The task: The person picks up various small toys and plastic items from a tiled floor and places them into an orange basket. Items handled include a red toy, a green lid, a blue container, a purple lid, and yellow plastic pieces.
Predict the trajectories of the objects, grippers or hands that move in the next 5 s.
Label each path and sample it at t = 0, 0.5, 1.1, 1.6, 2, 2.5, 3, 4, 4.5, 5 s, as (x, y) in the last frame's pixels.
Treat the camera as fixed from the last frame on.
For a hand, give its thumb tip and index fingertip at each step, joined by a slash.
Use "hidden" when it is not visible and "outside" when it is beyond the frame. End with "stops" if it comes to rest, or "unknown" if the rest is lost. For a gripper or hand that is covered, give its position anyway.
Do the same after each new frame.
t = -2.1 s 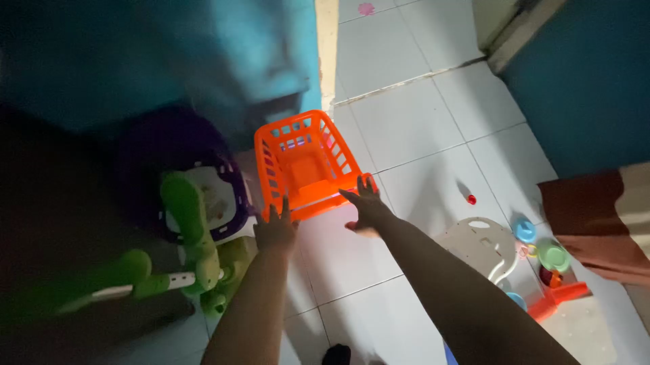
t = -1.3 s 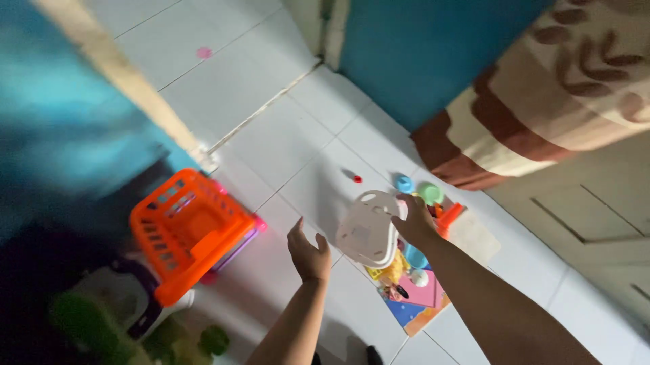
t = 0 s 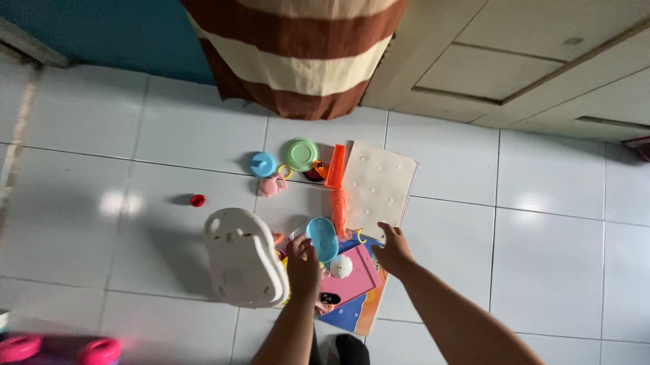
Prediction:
orange plastic toy piece: (339, 212) (340, 216) (356, 199) (337, 187) (308, 155) outside hidden hidden outside outside
left hand: (311, 249)/(305, 238) (321, 202)/(315, 191) (323, 209)/(321, 202) (337, 191)/(336, 192) (311, 166)/(315, 165) unknown
right hand: (374, 248)/(380, 223) (340, 216)/(359, 200) (351, 198)/(359, 195) (344, 186)/(338, 186) (315, 113)/(310, 104) (66, 181)/outside unknown

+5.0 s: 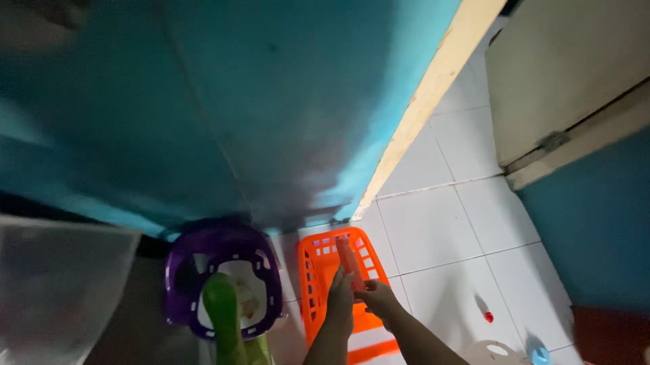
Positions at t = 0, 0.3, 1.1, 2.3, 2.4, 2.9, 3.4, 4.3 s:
orange plastic toy piece: (349, 263) (346, 273) (346, 287) hidden hidden hidden hidden hidden
left hand: (345, 268)/(346, 255) (346, 279)/(345, 271) (340, 283)/(336, 278) (475, 270)/(473, 253) (492, 299)/(488, 281) outside outside outside
right hand: (354, 290)/(358, 288) (349, 293)/(357, 298) (344, 291)/(353, 280) (534, 278)/(527, 272) (552, 316)/(545, 310) outside outside outside

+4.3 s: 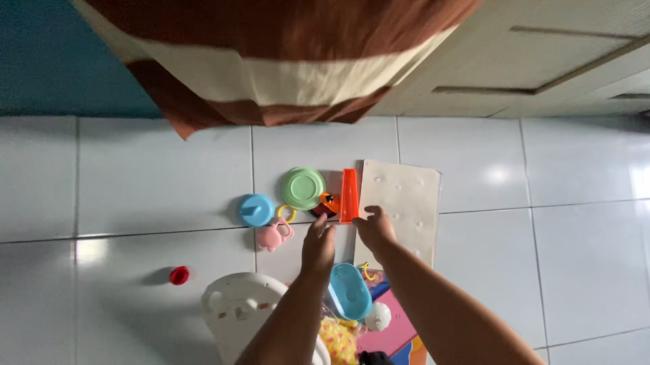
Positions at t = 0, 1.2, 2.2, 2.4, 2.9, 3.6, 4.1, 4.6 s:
orange plastic toy piece: (349, 196) (374, 159) hidden hidden hidden hidden hidden hidden
right hand: (353, 220)/(366, 209) (395, 170)/(376, 170) unknown

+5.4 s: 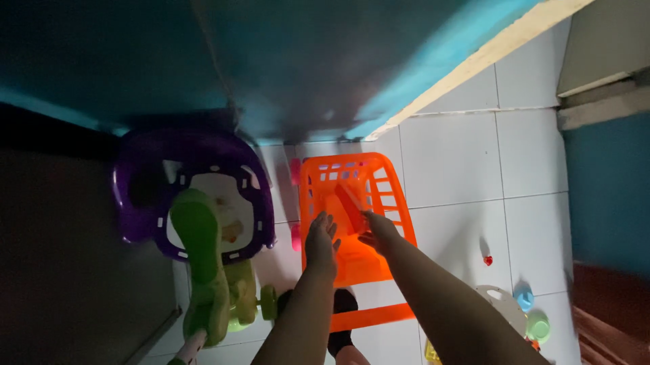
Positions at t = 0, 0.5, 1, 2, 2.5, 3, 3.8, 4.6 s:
orange plastic toy piece: (350, 208) (364, 207) hidden hidden hidden hidden hidden hidden
green round plastic lid: (536, 326) (536, 326) (536, 326) (536, 326) (536, 326) (536, 326) (536, 326) (517, 354)
left hand: (322, 217)/(325, 211) (344, 216)/(346, 209) (379, 201)/(382, 193) outside outside outside (605, 364)/(596, 358) (513, 329)/(510, 326)
right hand: (364, 211)/(361, 215) (406, 218)/(398, 219) (554, 247)/(530, 238) outside outside outside outside (499, 353)/(515, 362)

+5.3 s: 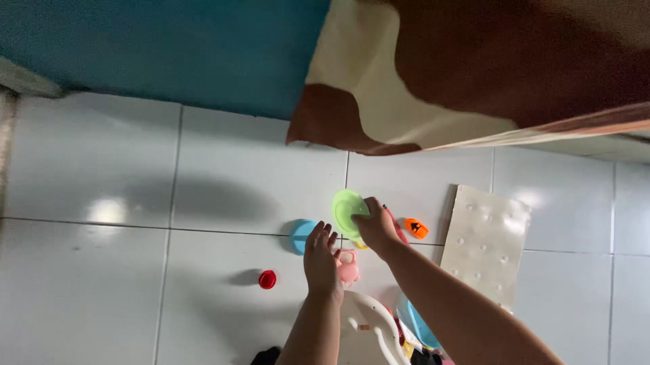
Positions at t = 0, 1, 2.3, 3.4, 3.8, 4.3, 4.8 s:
green round plastic lid: (350, 214) hidden hidden outside outside outside outside

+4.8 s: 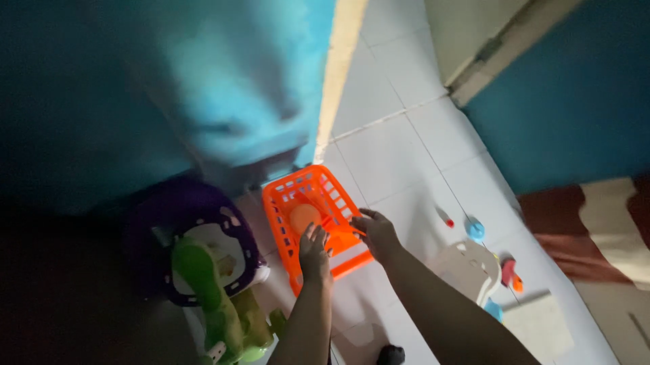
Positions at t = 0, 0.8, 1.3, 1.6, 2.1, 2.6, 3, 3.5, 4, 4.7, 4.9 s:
blue oval toy tub: (494, 310) (494, 310) (494, 310) (494, 310) (494, 310) (494, 310) (486, 327) (504, 330) (637, 355) outside outside
left hand: (321, 230)/(313, 224) (511, 296)/(504, 282) outside/(561, 360) outside/(548, 361) (514, 339)/(512, 333) (479, 331)/(476, 324) (467, 330)/(464, 323) (484, 333)/(483, 325) (549, 344)/(548, 333) outside outside
right hand: (358, 218)/(359, 209) (565, 334)/(563, 325) outside outside outside (478, 345)/(482, 346) (453, 334)/(458, 335) (472, 336)/(468, 334) (589, 344)/(585, 342) outside outside

